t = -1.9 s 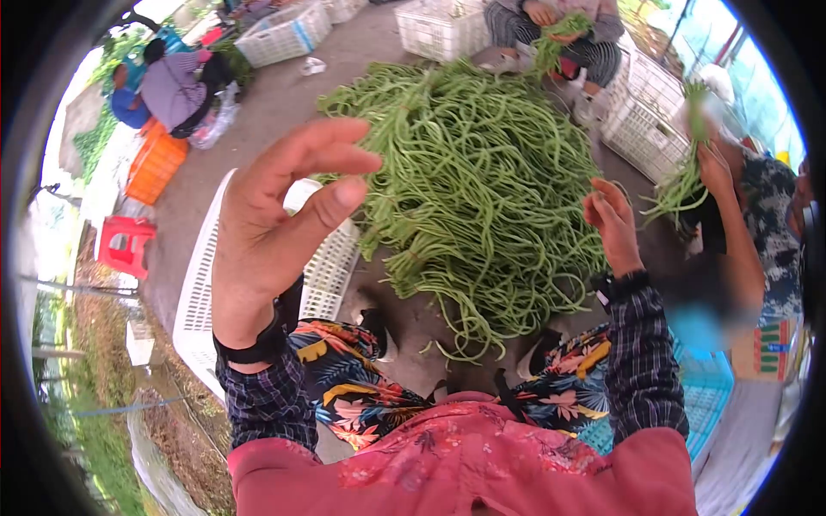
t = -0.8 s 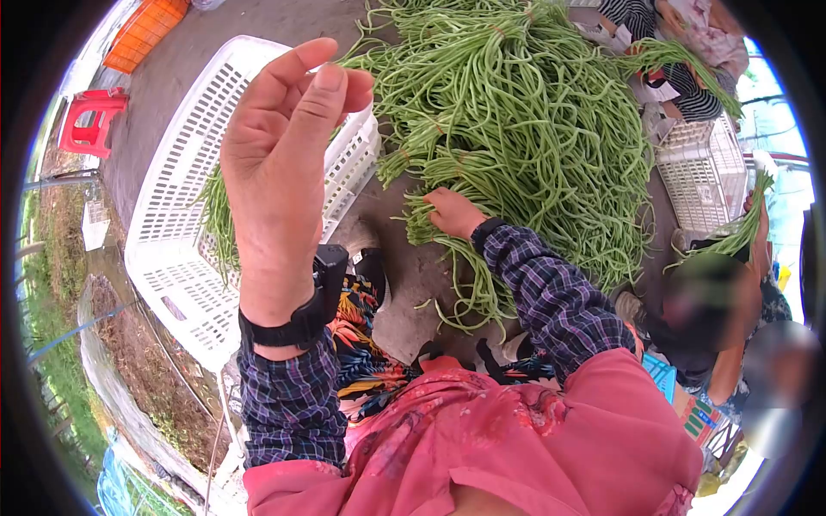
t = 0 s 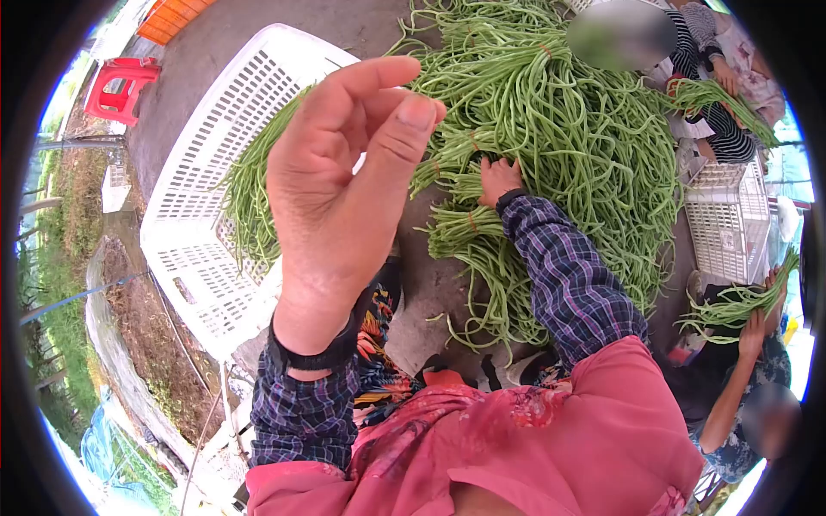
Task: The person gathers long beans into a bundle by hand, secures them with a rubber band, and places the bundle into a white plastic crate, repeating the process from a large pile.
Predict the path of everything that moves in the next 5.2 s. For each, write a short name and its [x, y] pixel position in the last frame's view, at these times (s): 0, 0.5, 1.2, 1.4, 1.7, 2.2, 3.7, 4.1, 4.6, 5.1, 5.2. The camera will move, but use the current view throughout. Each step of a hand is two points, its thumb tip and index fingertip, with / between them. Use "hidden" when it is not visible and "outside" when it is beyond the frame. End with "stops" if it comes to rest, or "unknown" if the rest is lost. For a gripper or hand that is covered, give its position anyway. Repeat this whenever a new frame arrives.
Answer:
long bean bundle with red rubber band: [501, 193] [553, 261] [676, 453] [674, 437] [672, 428] [641, 303] [634, 269] [629, 282] [634, 269] [611, 257] [616, 261]
few loose long beans: hidden hidden hidden hidden hidden hidden [701, 360] [689, 323] [679, 305] [641, 282] [638, 289]
left hand: [414, 104]/[412, 68] [473, 85]/[464, 55] [690, 278]/[669, 201] [687, 367]/[687, 245] [656, 461]/[704, 338] [696, 254]/[684, 199] [676, 224]/[659, 170] [680, 219]/[666, 187] [677, 229]/[669, 184] [653, 166]/[644, 155] [656, 165]/[649, 153]
right hand: [483, 200]/[490, 162] [531, 274]/[543, 240] unknown

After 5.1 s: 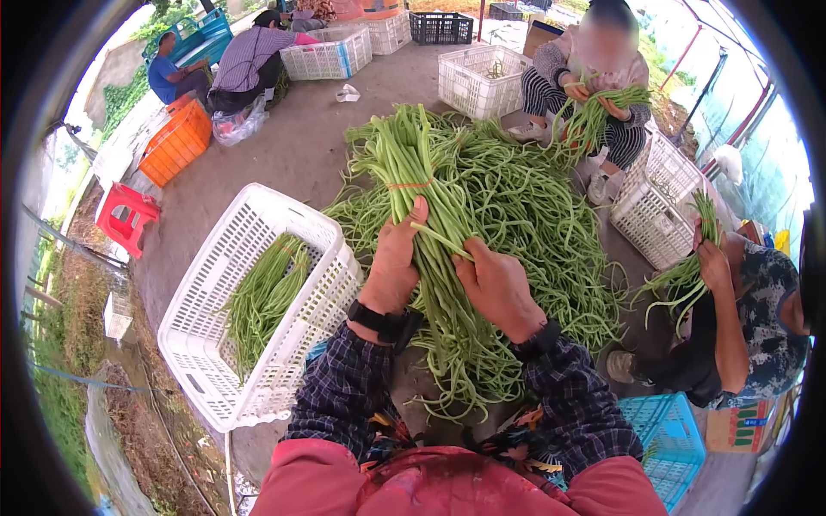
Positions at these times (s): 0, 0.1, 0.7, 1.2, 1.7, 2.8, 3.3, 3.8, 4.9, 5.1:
long bean bundle with red rubber band: [436, 252] [439, 251] [416, 230] [457, 251] [480, 247] [480, 255] [462, 255] [502, 258] [428, 240] [414, 241]
few loose long beans: [467, 258] [472, 264] [559, 314] [634, 292] [538, 270] [529, 269] [622, 295] [542, 265] [642, 315] [651, 321]
left hand: [421, 197]/[433, 197] [419, 196]/[434, 194] [366, 182]/[392, 175] [424, 202]/[443, 197] [467, 203]/[481, 205] [459, 203]/[479, 202] [441, 198]/[457, 200] [505, 225]/[509, 220] [362, 187]/[390, 176] [315, 189]/[336, 168]
right hand: [461, 258]/[472, 254] [467, 268]/[478, 266] [563, 318]/[558, 322] [649, 256]/[640, 246] [511, 270]/[510, 263] [509, 268]/[511, 263] [643, 263]/[639, 260] [521, 258]/[524, 244] [675, 305]/[668, 305] [686, 325]/[680, 323]

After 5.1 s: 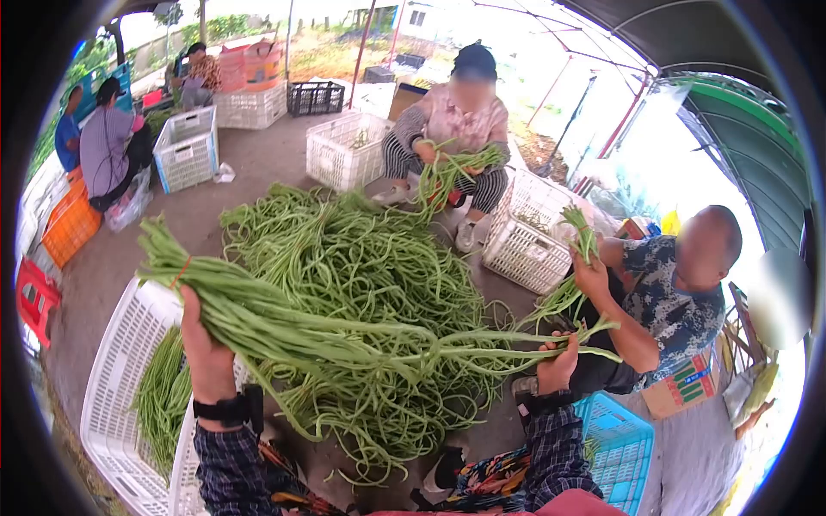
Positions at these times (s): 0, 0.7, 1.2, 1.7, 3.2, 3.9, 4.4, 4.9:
long bean bundle with red rubber band: [277, 329] [236, 349] [252, 346] [277, 350] [292, 351] [349, 365] [313, 346] [271, 342]
few loose long beans: [536, 346] [494, 337] [505, 335] [502, 321] [573, 344] hidden [596, 503] hidden
left hand: [185, 290]/[202, 267] [178, 317]/[198, 298] [215, 317]/[230, 304] [226, 310]/[246, 297] [244, 296]/[271, 287] [297, 303]/[317, 290] [262, 287]/[285, 276] [222, 291]/[240, 281]
right hand: [574, 337]/[567, 338] [510, 318]/[500, 317] [536, 313]/[529, 308] [528, 302]/[516, 299] [644, 309]/[631, 318] unknown

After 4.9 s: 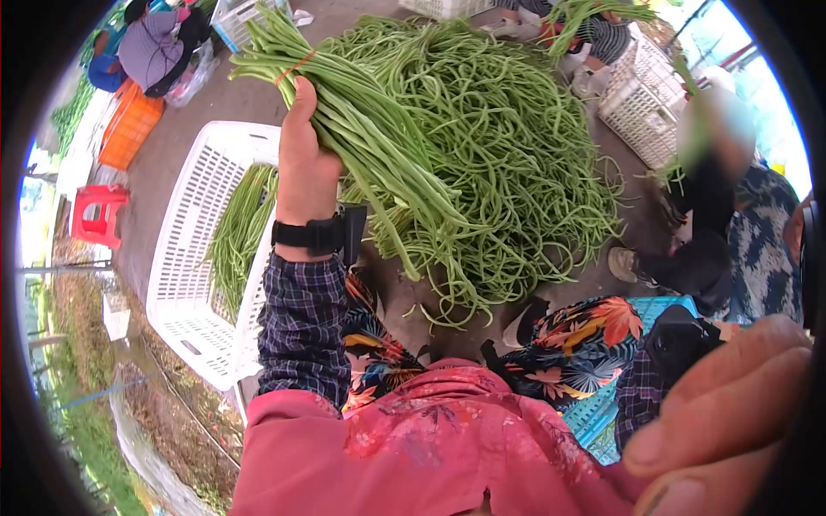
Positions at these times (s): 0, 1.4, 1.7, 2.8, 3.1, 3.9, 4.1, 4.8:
long bean bundle with red rubber band: [368, 135] [399, 115] [431, 132] [448, 131] [383, 112] [475, 137] [477, 132] [401, 102]
handful of loose long beans: hidden hidden hidden hidden [576, 163] [514, 142] [507, 132] [595, 165]
left hand: [304, 77]/[329, 68] [344, 68]/[379, 61] [383, 74]/[423, 73] [426, 93]/[429, 72] [312, 72]/[344, 55] [469, 89]/[478, 88] [475, 90]/[478, 80] [337, 60]/[365, 56]
right hand: [626, 477]/[663, 453] [513, 161]/[514, 104] [459, 186]/[463, 152] [480, 167]/[478, 143] [569, 166]/[565, 163] [480, 156]/[492, 132] [486, 142]/[495, 129] [592, 148]/[587, 156]

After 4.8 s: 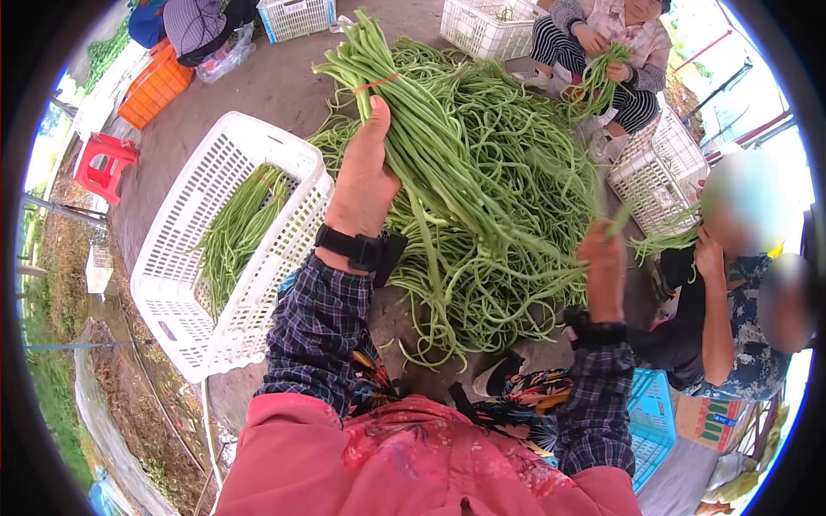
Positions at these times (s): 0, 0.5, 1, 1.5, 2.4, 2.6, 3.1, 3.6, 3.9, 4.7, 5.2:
long bean bundle with red rubber band: [429, 155] [399, 149] [453, 184] [453, 175] [504, 227] [500, 216] [497, 218] [481, 219] [437, 188] [505, 228] [495, 228]
handful of loose long beans: [596, 245] [654, 281] [633, 252] [572, 200] [543, 241] [544, 237] [552, 224] [524, 224] [547, 243] [557, 239] [550, 236]
left hand: [377, 97]/[404, 98] [324, 102]/[350, 89] [417, 117]/[438, 114] [452, 131]/[448, 127] [519, 233]/[515, 160] [514, 201]/[523, 165] [513, 186]/[520, 176] [492, 172]/[493, 160] [406, 109]/[418, 115] [526, 212]/[522, 170] [510, 204]/[514, 182]
right hand: [597, 229]/[591, 235] [702, 271]/[694, 279] [672, 229]/[666, 213] [530, 206]/[542, 188] [501, 257]/[512, 194] [505, 256]/[512, 188] [538, 220]/[549, 193] [513, 230]/[519, 208] [545, 254]/[541, 244] [524, 238]/[530, 215] [525, 240]/[515, 218]

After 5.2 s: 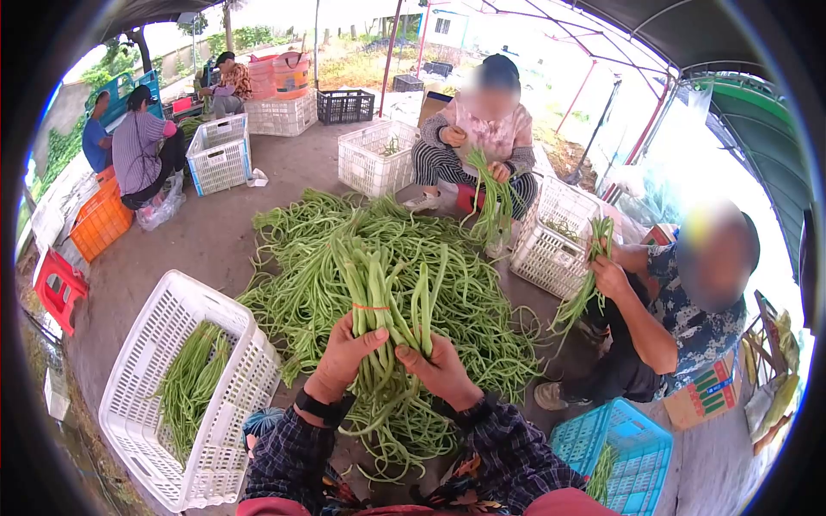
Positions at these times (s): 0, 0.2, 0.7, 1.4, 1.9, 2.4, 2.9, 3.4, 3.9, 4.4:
long bean bundle with red rubber band: [378, 348] [367, 339] [314, 323] [381, 334] [371, 326] [384, 338] [379, 332] [376, 344] [371, 356] [343, 323]
handful of loose long beans: [421, 342] [409, 350] [471, 345] [449, 337] [421, 343] [423, 343] [420, 343] [425, 351] [423, 348] [385, 352]
left hand: [383, 329]/[385, 312] [357, 310]/[362, 302] [277, 285]/[301, 276] [360, 302]/[376, 291] [371, 303]/[372, 288] [394, 332]/[392, 298] [394, 336]/[390, 300] [385, 349]/[384, 310] [374, 366]/[361, 324] [343, 300]/[334, 266]
right hand: [400, 351]/[393, 337] [394, 361]/[387, 347] [483, 347]/[467, 358] [418, 347]/[421, 338] [394, 348]/[396, 335] [394, 349]/[397, 337] [396, 350]/[393, 331] [403, 366]/[394, 344] [398, 374]/[384, 352] [375, 370]/[367, 358]

